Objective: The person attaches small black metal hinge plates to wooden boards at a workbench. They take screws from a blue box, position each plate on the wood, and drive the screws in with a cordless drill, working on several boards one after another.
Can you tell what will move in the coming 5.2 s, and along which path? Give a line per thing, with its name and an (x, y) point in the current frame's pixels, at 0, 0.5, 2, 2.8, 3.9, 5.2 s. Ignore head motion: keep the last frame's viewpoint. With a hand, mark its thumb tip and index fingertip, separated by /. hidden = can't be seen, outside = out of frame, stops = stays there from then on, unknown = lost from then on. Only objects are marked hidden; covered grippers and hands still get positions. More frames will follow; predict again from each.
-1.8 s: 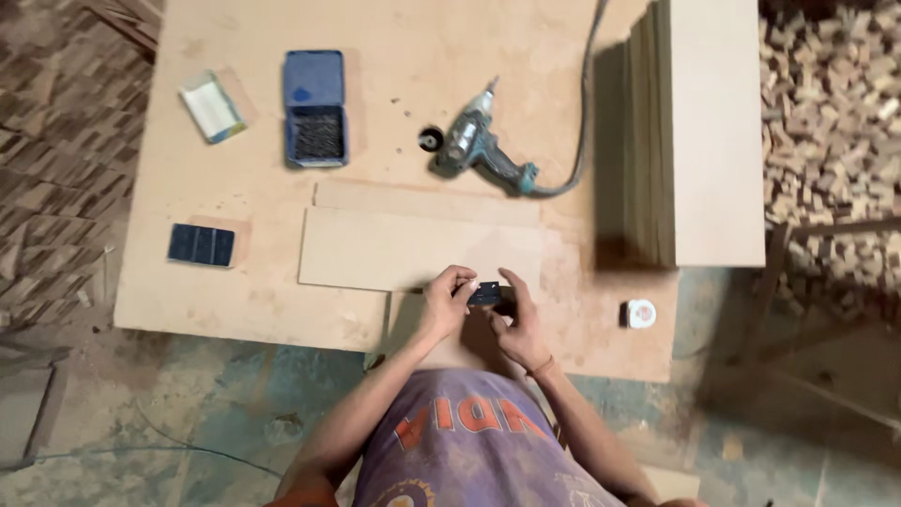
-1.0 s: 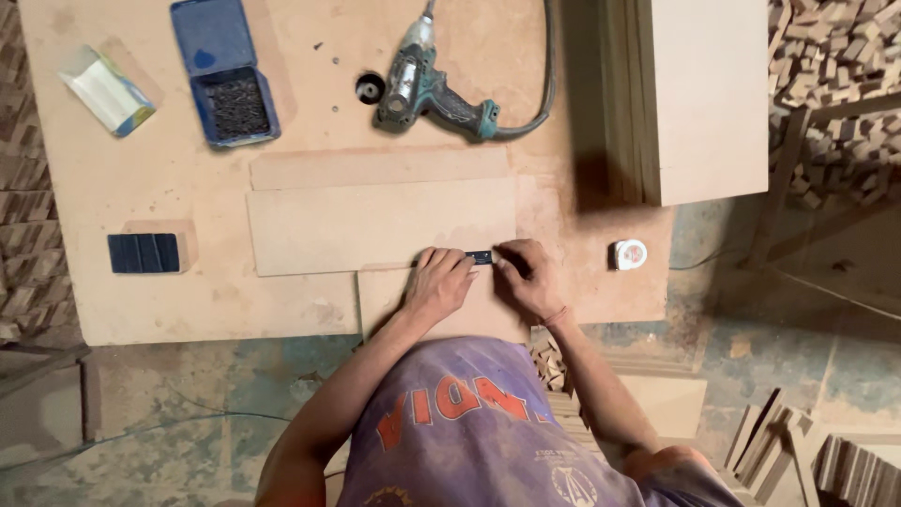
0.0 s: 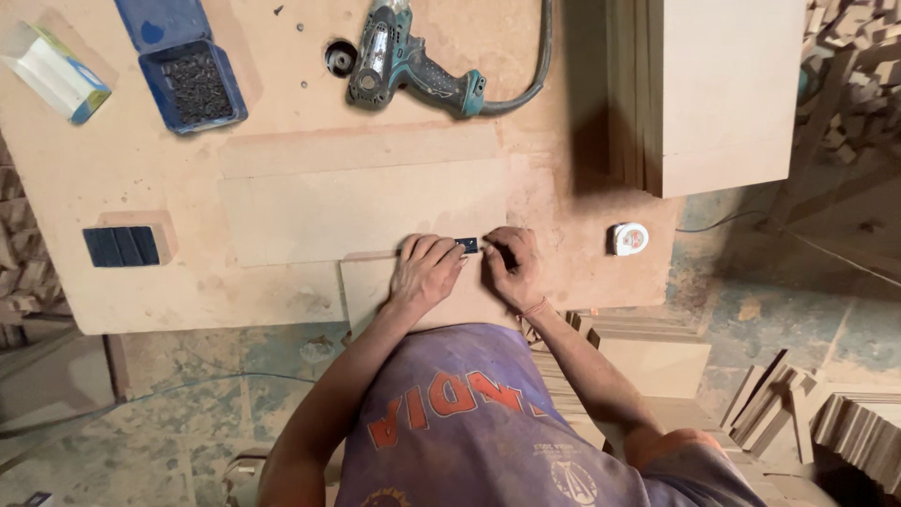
small black metal hinge: (466, 245) (468, 252) (447, 256) (463, 249) (456, 252) (465, 253)
teal and grey power drill: (386, 59) (386, 59) (386, 59) (386, 59) (383, 55) (526, 294)
small black screw: hidden hidden hidden outside hidden (371, 71)
left hand: (462, 263)/(460, 248) (468, 268)/(463, 252) (481, 291)/(465, 260) stops
right hand: (490, 246)/(490, 238) (493, 248)/(493, 240) (174, 31)/(182, 31) outside (416, 93)/(411, 27) (550, 288)/(530, 246)

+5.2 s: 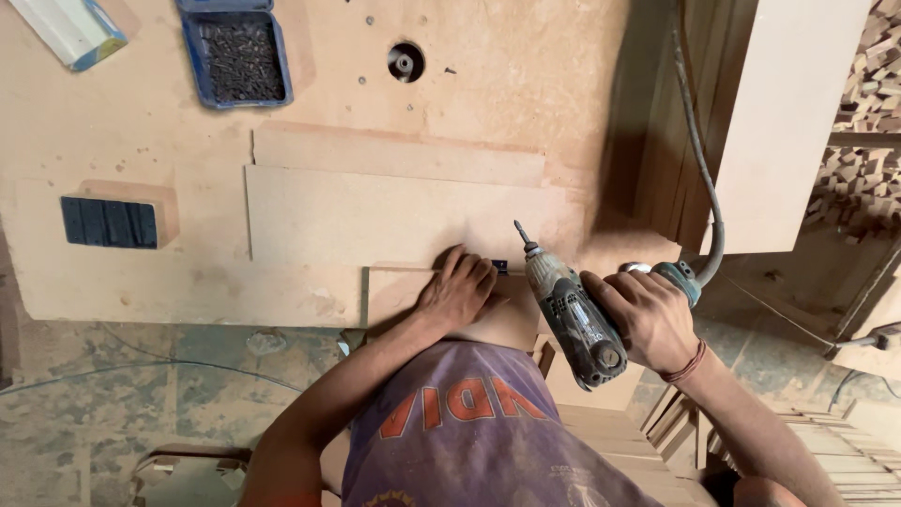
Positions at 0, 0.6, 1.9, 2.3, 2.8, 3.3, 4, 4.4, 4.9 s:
teal and grey power drill: (579, 318) (585, 312) (568, 336) (576, 343) (572, 344) (585, 333) (573, 336) (571, 337) (565, 334)
small black screw: (450, 70) (450, 70) (489, 225) (494, 235) (489, 234) (510, 241) (512, 262) stops
left hand: (502, 300)/(490, 270) (448, 109)/(452, 89) (482, 224)/(489, 228) (487, 231)/(500, 237) (501, 262)/(514, 250) (488, 298)/(486, 257) (492, 289)/(491, 270) stops
right hand: (595, 314)/(585, 274) (599, 306)/(590, 269) (576, 324)/(570, 286) (580, 328)/(575, 290) (579, 326)/(575, 292) (601, 325)/(590, 291) (593, 331)/(580, 300) stops

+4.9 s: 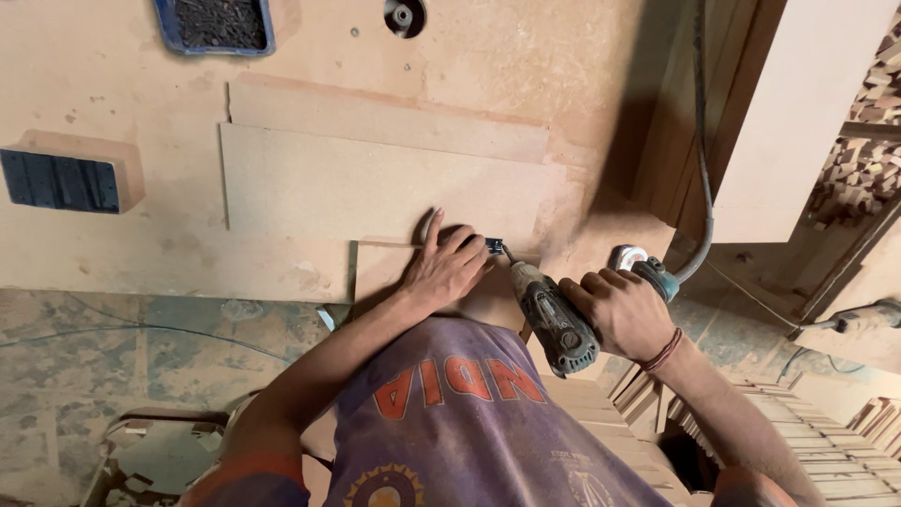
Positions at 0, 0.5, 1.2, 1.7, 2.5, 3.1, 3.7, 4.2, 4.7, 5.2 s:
right hand: (578, 314)/(565, 283) (578, 313)/(564, 282) (576, 310)/(563, 282) (576, 311)/(564, 282) (578, 310)/(564, 279) (577, 312)/(563, 278) (575, 310)/(563, 280) (578, 311)/(565, 279) (585, 303)/(571, 277) (594, 304)/(592, 289)

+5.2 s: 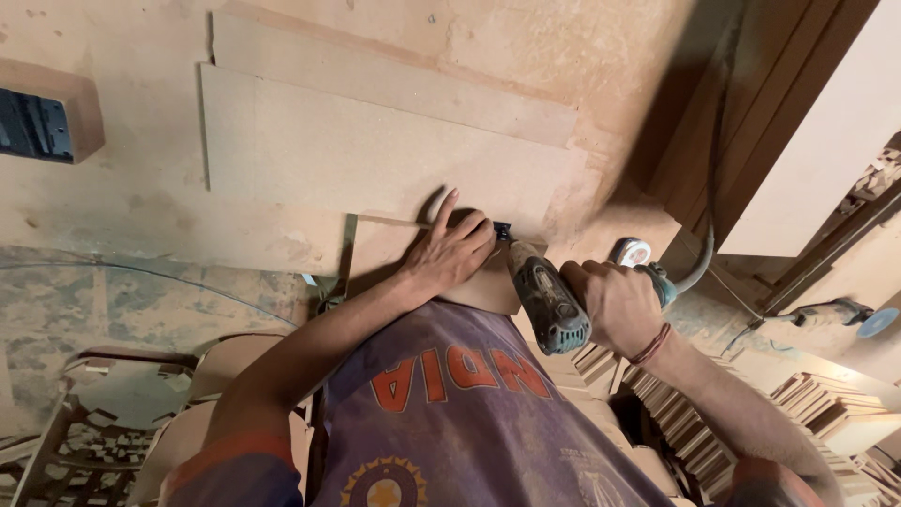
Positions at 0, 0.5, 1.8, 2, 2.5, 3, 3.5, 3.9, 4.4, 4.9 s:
teal and grey power drill: (552, 297) (554, 294) (569, 272) (555, 267) (544, 272) (540, 279) (542, 281) (537, 290) (536, 313) (528, 329)
left hand: (482, 248)/(489, 237) (485, 253)/(491, 240) outside outside outside outside (429, 149)/(431, 139) (431, 150)/(452, 143) (430, 187)/(434, 181) (459, 210)/(454, 216)
right hand: (595, 297)/(593, 281) (590, 296)/(595, 275) (565, 289)/(580, 247) (555, 285)/(566, 246) (542, 289)/(549, 252) (537, 296)/(545, 258) (541, 298)/(547, 262) (539, 303)/(546, 267) (542, 319)/(544, 285) (533, 333)/(533, 295)

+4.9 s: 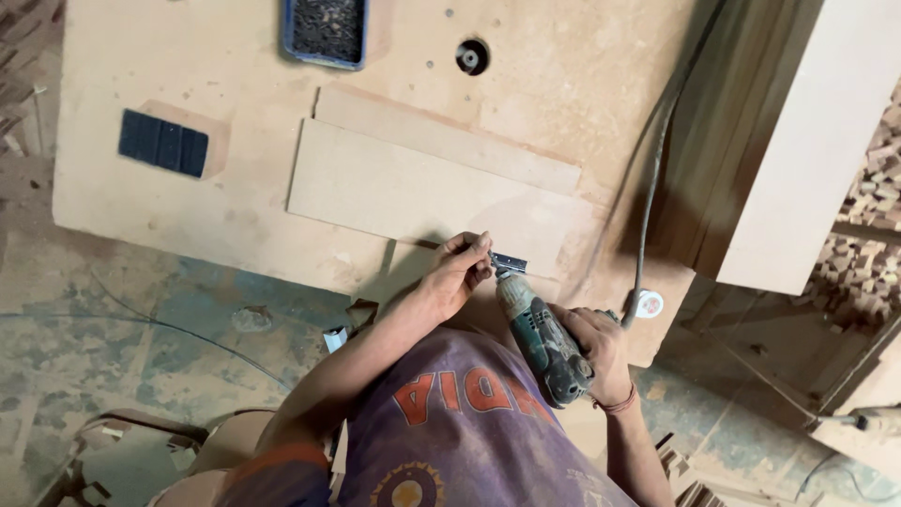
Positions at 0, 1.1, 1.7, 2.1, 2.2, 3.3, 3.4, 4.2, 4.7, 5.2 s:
teal and grey power drill: (545, 339) (539, 354) (545, 344) (549, 337) (548, 335) (552, 333) (552, 334) (553, 323) stops
small black screw: (490, 256) (490, 276) (507, 275) (511, 269) (511, 269) (512, 271) (512, 271) hidden hidden hidden
left hand: (485, 240)/(480, 246) (495, 260)/(485, 274) (494, 273)/(498, 289) (497, 284)/(499, 258) (493, 287)/(499, 261) (496, 285)/(496, 270) (499, 286)/(496, 270) (494, 287)/(496, 275) stops
right hand: (550, 343)/(549, 307) (549, 359)/(548, 326) (554, 357)/(555, 320) (556, 348)/(556, 314) (554, 348)/(555, 314) (557, 346)/(560, 315) (557, 347)/(560, 316) (554, 340)/(562, 311) (565, 337)/(570, 301) (566, 333)/(568, 301)

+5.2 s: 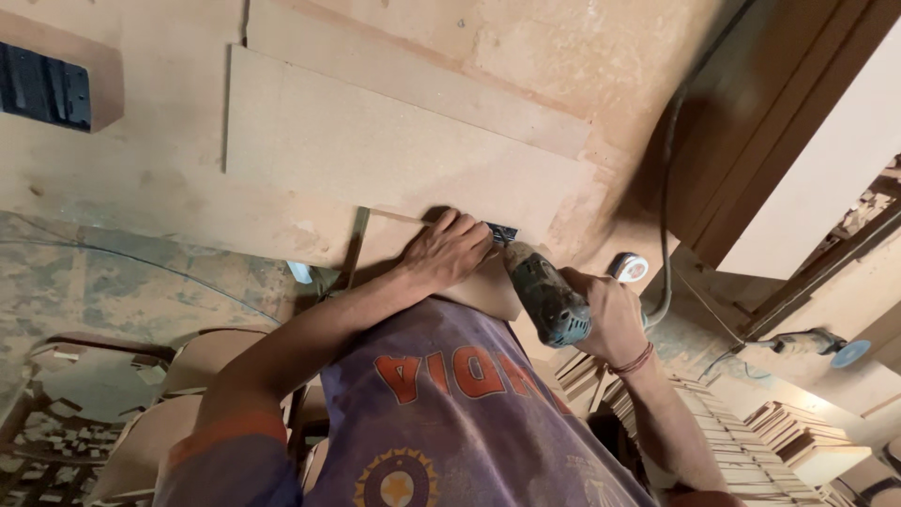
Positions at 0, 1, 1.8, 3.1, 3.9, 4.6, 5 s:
teal and grey power drill: (548, 294) (544, 289) (576, 313) (548, 345) (557, 338) (537, 319) (525, 320)
small black screw: hidden hidden hidden (486, 250) (487, 252) (490, 228) (487, 240)
left hand: (487, 253)/(483, 245) (492, 252)/(482, 244) (436, 195)/(446, 184) (485, 240)/(479, 245) (487, 247)/(478, 245) (485, 214)/(491, 227) (483, 232)/(494, 241)
right hand: (557, 312)/(561, 278) (558, 311)/(566, 275) (589, 331)/(586, 286) (549, 354)/(551, 312) (556, 348)/(559, 333) (540, 332)/(545, 301) (528, 334)/(533, 298)

